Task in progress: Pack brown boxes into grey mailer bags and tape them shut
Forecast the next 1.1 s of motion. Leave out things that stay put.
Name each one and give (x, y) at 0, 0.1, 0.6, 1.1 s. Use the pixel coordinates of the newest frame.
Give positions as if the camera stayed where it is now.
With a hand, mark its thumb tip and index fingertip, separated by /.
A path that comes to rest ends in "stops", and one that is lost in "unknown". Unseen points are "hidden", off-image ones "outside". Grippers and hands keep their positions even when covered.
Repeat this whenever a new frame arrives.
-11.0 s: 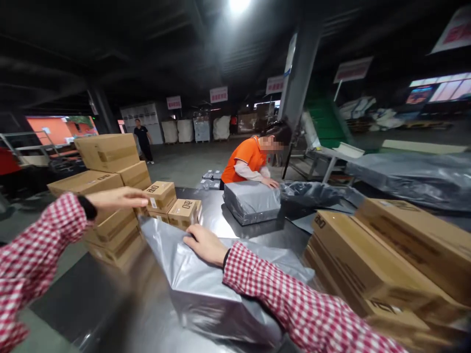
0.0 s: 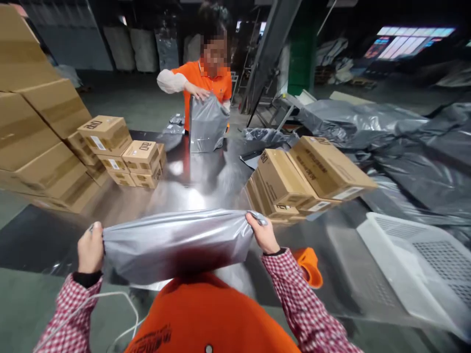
grey mailer bag with box inside: (177, 245) (175, 244) (188, 243) (189, 243)
left hand: (98, 224)/(98, 237) (91, 223)/(90, 227) (174, 234)/(164, 235) (175, 224)/(161, 232)

